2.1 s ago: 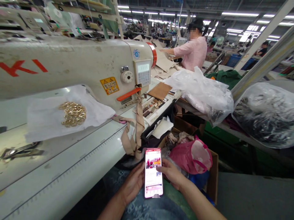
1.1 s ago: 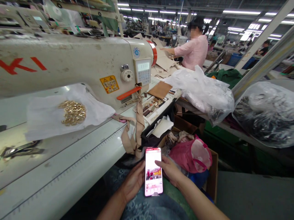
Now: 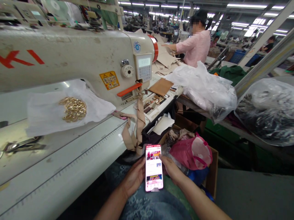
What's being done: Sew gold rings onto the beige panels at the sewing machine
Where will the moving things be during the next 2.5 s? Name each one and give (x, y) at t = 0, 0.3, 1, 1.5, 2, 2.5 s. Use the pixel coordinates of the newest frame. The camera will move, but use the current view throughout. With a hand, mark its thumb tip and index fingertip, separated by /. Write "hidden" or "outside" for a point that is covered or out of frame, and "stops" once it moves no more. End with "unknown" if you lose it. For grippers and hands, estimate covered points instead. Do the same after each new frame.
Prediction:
right hand: (158, 155)/(155, 162) (160, 156)/(157, 163) (158, 162)/(157, 163) (156, 172)/(155, 162) (151, 168)/(153, 161) (155, 179)/(158, 163)

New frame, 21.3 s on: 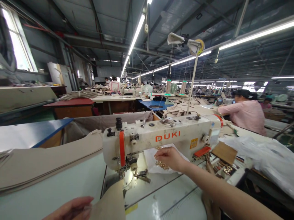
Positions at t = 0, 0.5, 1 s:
small gold ring: hidden (131, 198) (109, 206)
right hand: (156, 158)/(154, 159) (128, 201)/(130, 200) (108, 210)/(107, 202)

